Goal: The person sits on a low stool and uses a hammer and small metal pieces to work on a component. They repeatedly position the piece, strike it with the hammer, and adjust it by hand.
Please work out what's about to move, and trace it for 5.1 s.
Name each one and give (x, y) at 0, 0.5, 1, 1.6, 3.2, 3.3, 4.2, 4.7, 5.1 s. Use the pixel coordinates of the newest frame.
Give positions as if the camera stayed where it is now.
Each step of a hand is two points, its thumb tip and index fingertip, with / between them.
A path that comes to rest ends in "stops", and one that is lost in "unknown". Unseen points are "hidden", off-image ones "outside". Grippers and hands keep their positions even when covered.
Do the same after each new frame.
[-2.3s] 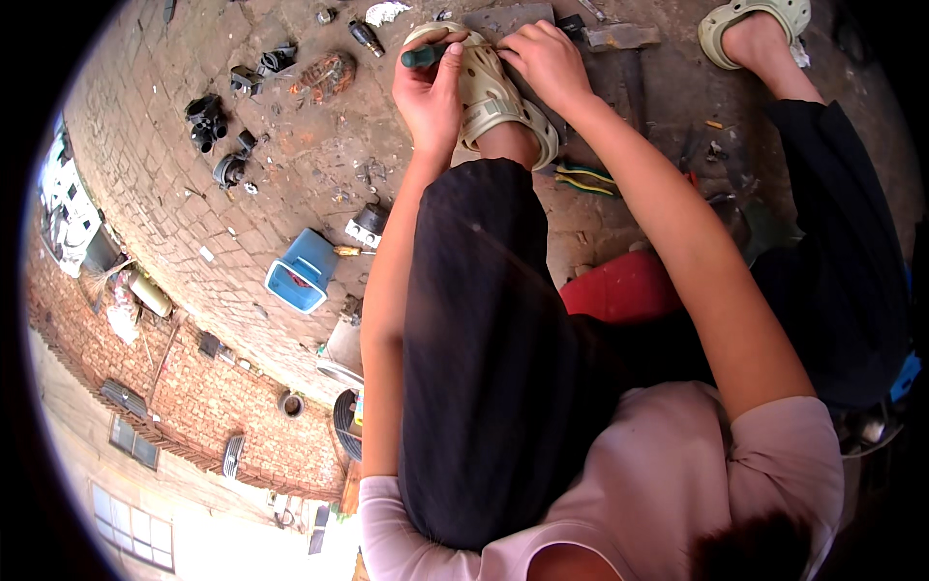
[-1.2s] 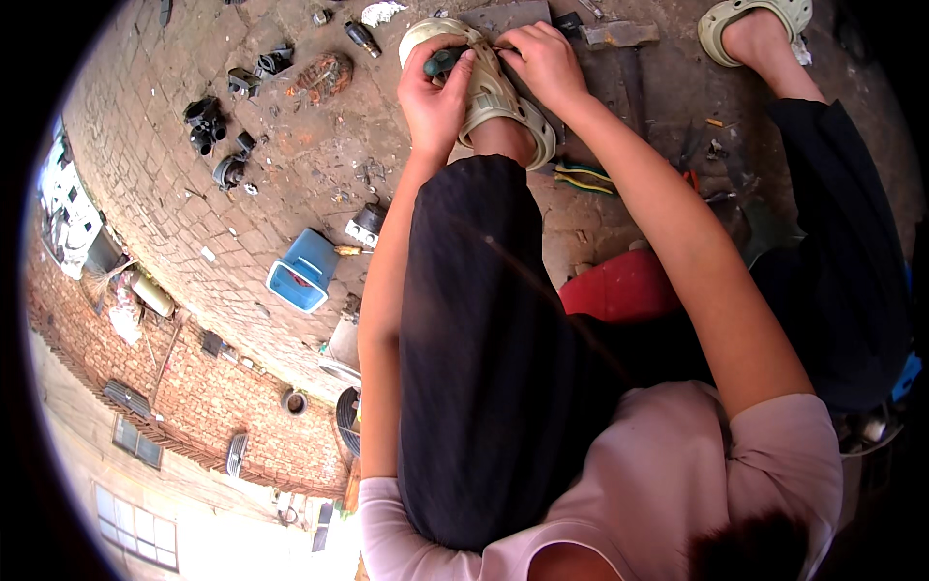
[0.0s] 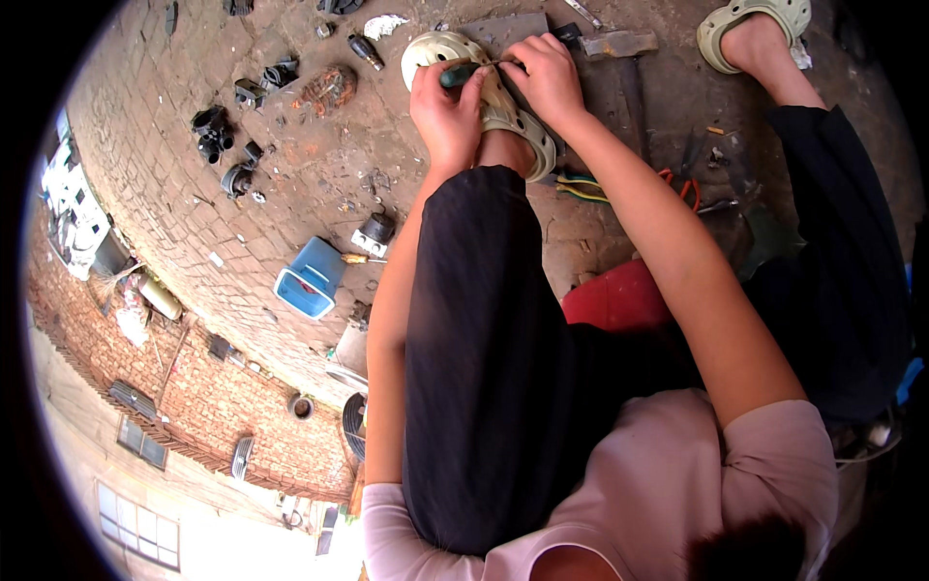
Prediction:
wooden-handled hammer: (626, 68) (626, 68) (626, 68) (627, 68) (418, 168) (412, 171) (467, 134) (464, 131) (449, 141)
left hand: (483, 69)/(459, 66) (484, 67)/(455, 67) (478, 53)/(450, 58) (488, 53)/(455, 52) (496, 55)/(471, 60) (495, 56)/(471, 61) (482, 58)/(462, 59) (485, 61)/(465, 61) (498, 54)/(476, 58)
right hand: (505, 66)/(510, 60) (505, 66)/(510, 59) (505, 68)/(509, 58) (615, 92)/(645, 82) (452, 220)/(476, 176) (448, 225)/(473, 180) (479, 185)/(506, 175) (478, 183)/(501, 168) (466, 199)/(498, 167)

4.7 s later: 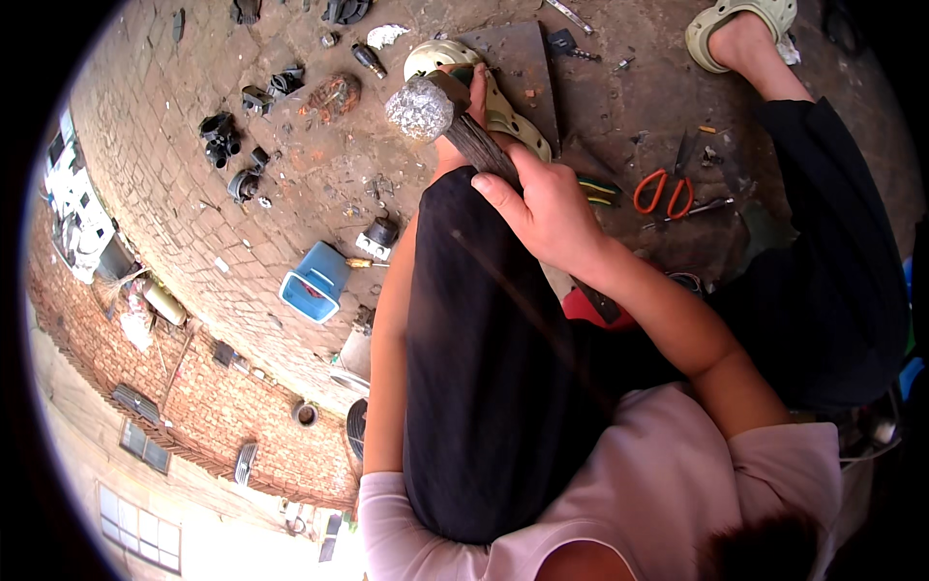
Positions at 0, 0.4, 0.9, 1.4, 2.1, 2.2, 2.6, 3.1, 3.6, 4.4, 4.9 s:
wooden-handled hammer: (462, 131) (447, 139) (467, 122) (478, 138) (474, 135) (474, 134) (465, 137) (464, 119) (474, 145) (476, 137) (476, 135)
right hand: (476, 179)/(497, 167) (464, 194)/(494, 165) (476, 163)/(499, 160) (487, 189)/(516, 194) (485, 186)/(516, 194) (485, 185)/(516, 192) (479, 188)/(510, 189) (479, 159)/(512, 156) (485, 193)/(512, 189) (485, 184)/(515, 191) (486, 181)/(514, 186)

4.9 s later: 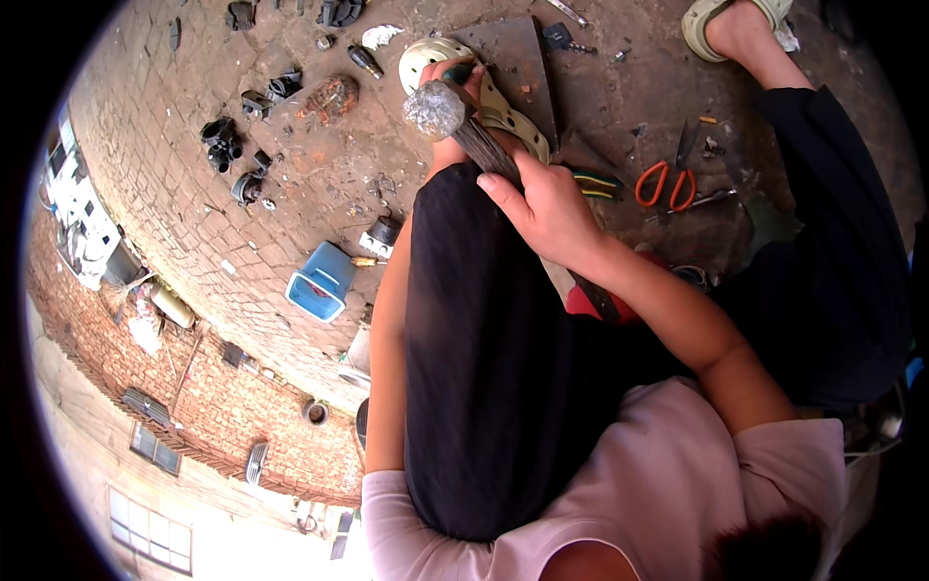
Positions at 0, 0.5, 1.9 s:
right hand: (481, 179)/(511, 183) (482, 178)/(515, 185) (487, 176)/(495, 142)

